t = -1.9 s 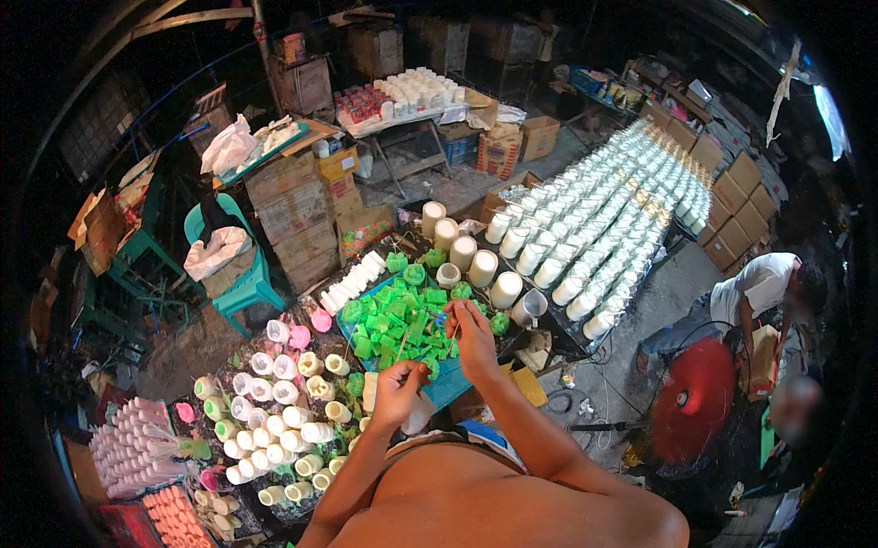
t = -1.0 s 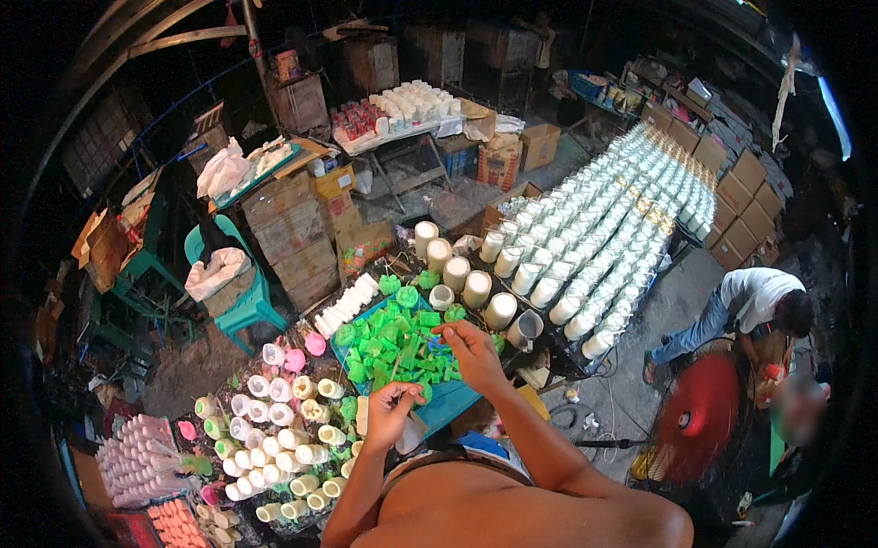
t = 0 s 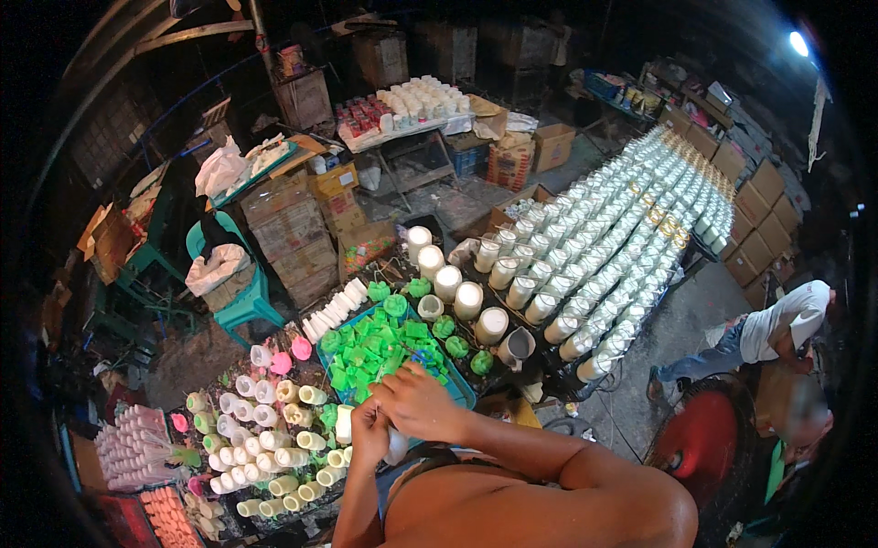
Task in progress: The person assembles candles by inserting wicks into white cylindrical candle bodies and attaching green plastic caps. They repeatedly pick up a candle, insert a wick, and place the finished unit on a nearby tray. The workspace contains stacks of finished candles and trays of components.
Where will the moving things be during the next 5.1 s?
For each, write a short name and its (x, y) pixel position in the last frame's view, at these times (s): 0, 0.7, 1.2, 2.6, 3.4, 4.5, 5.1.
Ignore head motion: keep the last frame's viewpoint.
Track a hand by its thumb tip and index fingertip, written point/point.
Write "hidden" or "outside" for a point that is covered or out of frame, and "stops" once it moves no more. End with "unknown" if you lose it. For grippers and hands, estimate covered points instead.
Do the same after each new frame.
white flexible candle mold: (395, 445) (373, 414) (370, 432) (362, 449) (359, 446) (360, 437) (369, 440)
left hand: (389, 406)/(394, 409) (365, 408)/(343, 381) (343, 398)/(344, 399) (332, 408)/(334, 415) (330, 405)/(331, 412) stops
right hand: (387, 410)/(380, 393) (381, 378)/(383, 380) (356, 382)/(359, 388) (340, 402)/(339, 402) (336, 401)/(337, 401) (348, 389)/(345, 386) (336, 405)/(342, 403)

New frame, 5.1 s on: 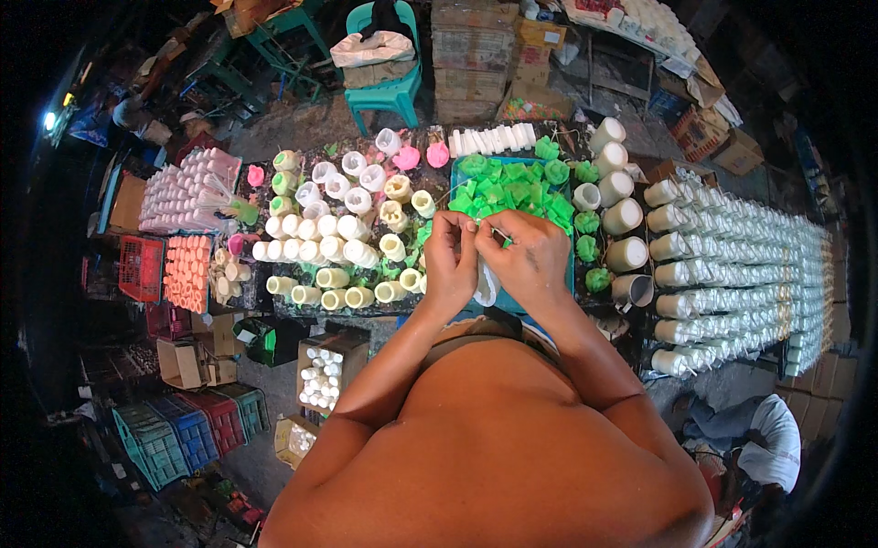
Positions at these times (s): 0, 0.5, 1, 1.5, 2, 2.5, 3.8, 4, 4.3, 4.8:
metal wicking needle: (491, 229) (494, 229) (494, 229) (500, 234) (502, 235) (509, 230) (509, 243) (515, 235) (507, 236) (514, 248)
white wick string: hidden hidden hidden (484, 236) (487, 235) (494, 230) (500, 226) stops
left hand: (471, 221)/(467, 226) (470, 224)/(466, 230) (471, 228)/(468, 232) (477, 234)/(474, 239) (478, 234)/(484, 244) (485, 227)/(490, 229) (487, 227)/(487, 237) (487, 233)/(487, 240) (484, 238)/(486, 236) (488, 237)/(491, 242)
right hand: (487, 227)/(494, 228) (484, 229)/(489, 225) (488, 227)/(493, 227) (494, 239)/(501, 231) (489, 244)/(503, 231) (503, 237)/(515, 229) (509, 246)/(508, 238) (509, 236)/(514, 230) (502, 238)/(510, 232) (507, 252)/(512, 245)

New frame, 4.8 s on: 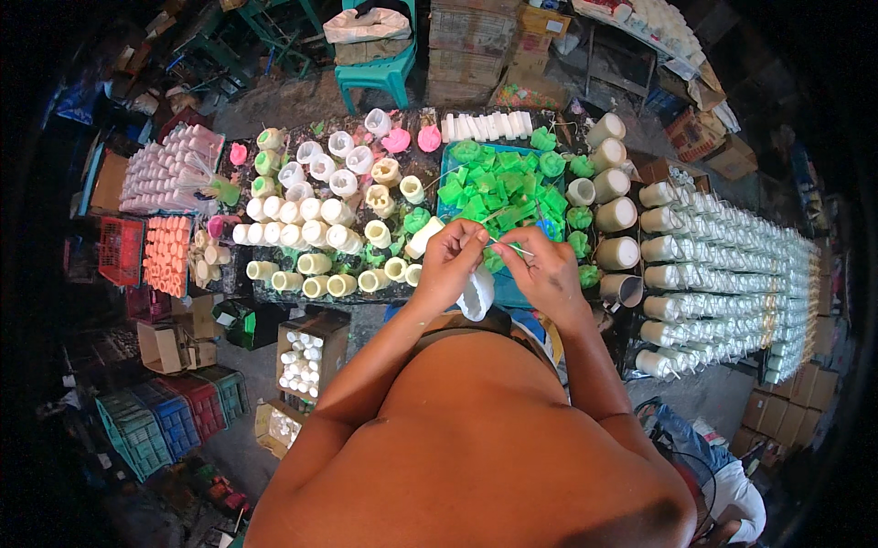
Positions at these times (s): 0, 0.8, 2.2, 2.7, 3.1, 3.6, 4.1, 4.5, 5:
white flexible candle mold: (476, 292) (480, 294) (485, 260) (476, 220) (472, 190) (441, 186) (419, 171) (402, 173) (399, 176)
metal wicking needle: (510, 247) (516, 244) hidden hidden hidden (471, 232) (473, 270) (470, 283) (470, 284)
white wick string: (494, 216) (496, 217) (501, 181) (439, 209) hidden hidden hidden hidden hidden
left hand: (484, 233)/(485, 238) (491, 229)/(495, 239) (473, 187)/(481, 193) (424, 197)/(466, 195) (481, 219)/(453, 180) (459, 186)/(456, 164) (426, 160)/(427, 147) (403, 159)/(409, 153) (398, 161)/(404, 155)
right hand: (502, 250)/(508, 243) (511, 244)/(512, 239) (521, 194)/(523, 172) (511, 223)/(502, 214) (497, 219)/(497, 217) (479, 240)/(485, 253) (481, 283)/(493, 300) (473, 296)/(488, 312) (475, 298)/(490, 313)

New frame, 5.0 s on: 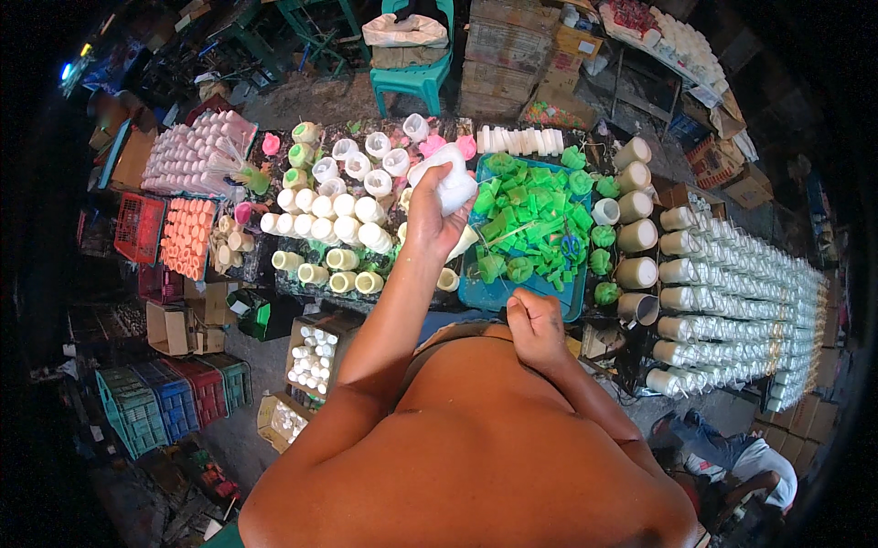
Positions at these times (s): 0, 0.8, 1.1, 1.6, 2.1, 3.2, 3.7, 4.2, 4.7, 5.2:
white flexible candle mold: (444, 179) (466, 189) (457, 187) (460, 190) (454, 184) (458, 196) (460, 199) (458, 200) (482, 217) (486, 222)
metal wicking needle: (506, 288) (486, 227) (484, 226) (480, 224) (476, 220) (471, 224) (484, 219) (531, 207) (488, 226) (481, 214)
left hand: (446, 165)/(450, 160) (474, 184)/(475, 174) (460, 175)/(467, 171) (454, 173)/(468, 172) (450, 166)/(462, 167) (442, 178)/(462, 177) (449, 191)/(468, 190) (462, 192)/(461, 180) (513, 239)/(472, 182) (514, 242)/(480, 192)
right hand: (510, 301)/(523, 317) (493, 232)/(480, 237) (480, 224)/(473, 233) (485, 232)/(472, 234) (482, 234)/(472, 230) (482, 242)/(468, 238) (487, 226)/(477, 237) (534, 210)/(531, 205) (508, 240)/(507, 221) (519, 232)/(517, 224)

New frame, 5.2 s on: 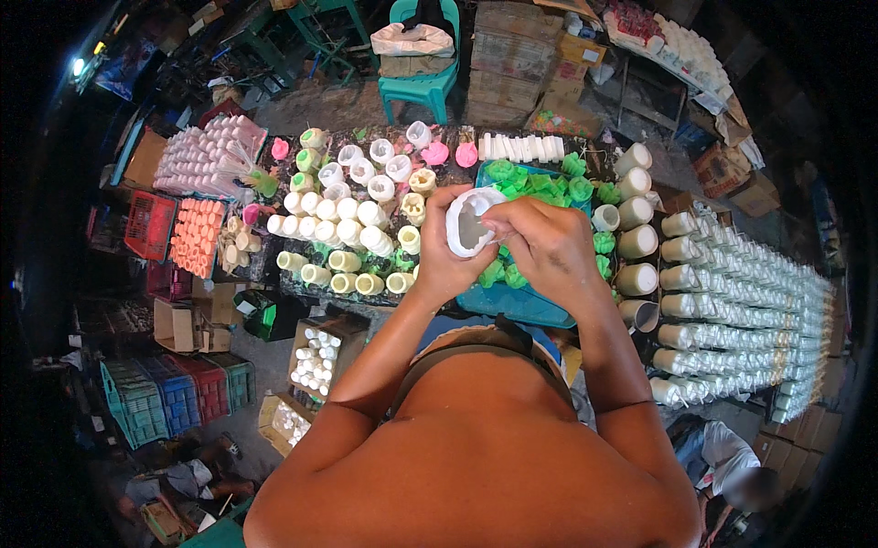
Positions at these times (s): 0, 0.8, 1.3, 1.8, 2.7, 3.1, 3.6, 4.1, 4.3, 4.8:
white flexible candle mold: (475, 222) (446, 225) (392, 217) (331, 134) (342, 134) stops
metal wicking needle: (467, 213) (464, 202) (449, 184) (471, 217) (513, 254) (524, 249) (587, 268) (603, 256) hidden hidden
short thin wick stick: hidden hidden hidden hidden hidden hidden (507, 237) (552, 240) (594, 251) (561, 242)
left hand: (501, 241)/(468, 193) (468, 244)/(442, 205) (403, 230)/(382, 204) (341, 141)/(323, 130) (375, 128)/(368, 116) (503, 274)/(506, 268) (498, 244)/(497, 234) (550, 243)/(546, 239) (593, 252)/(591, 257) (560, 230)/(563, 239)
right hand: (501, 229)/(498, 221) (459, 202)/(466, 200) (437, 186)/(449, 187) (472, 219)/(474, 223) (514, 272)/(514, 267) (535, 258)/(537, 256) (586, 270)/(593, 274) (603, 258)/(606, 260) (597, 256)/(600, 255) (607, 269)/(610, 271)

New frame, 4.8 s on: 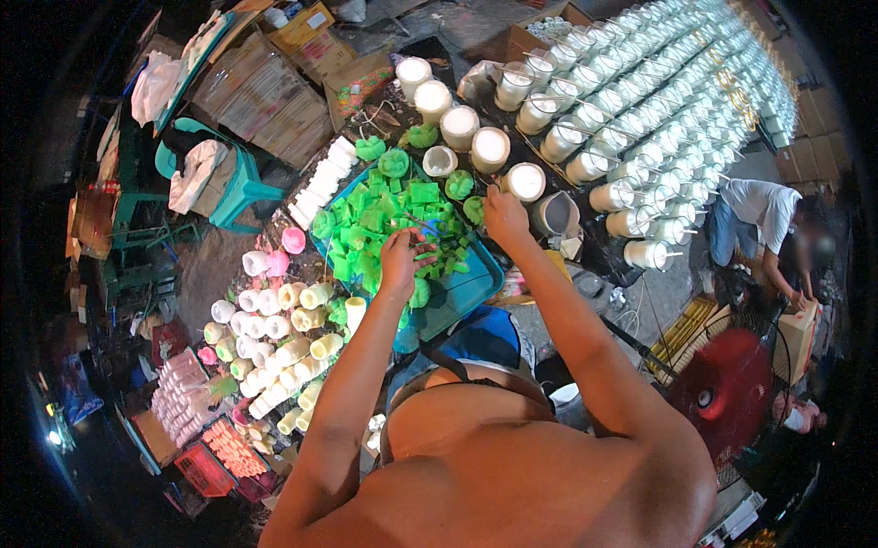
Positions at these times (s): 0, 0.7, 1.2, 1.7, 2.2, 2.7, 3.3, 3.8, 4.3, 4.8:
short thin wick stick: (418, 236) (414, 243) (416, 221) (411, 227) (414, 218) (479, 204) (514, 225) (467, 247) (433, 245) (413, 229)
left hand: (407, 229)/(418, 231) (405, 238)/(417, 241) (408, 217)/(419, 217) (397, 228)/(404, 225) (412, 226)/(417, 225) (473, 213)/(479, 213) (510, 224)/(518, 223) (457, 239)/(467, 239) (423, 241)/(433, 237) (444, 229)/(447, 227)
right hand: (489, 201)/(493, 199) (479, 186)/(483, 186) (433, 219)/(436, 220) (435, 225)/(440, 224) (428, 244)/(432, 244) (482, 230)/(483, 230) (602, 246)/(606, 254) (499, 223)/(501, 215) (487, 227)/(499, 219) (454, 273)/(458, 247)

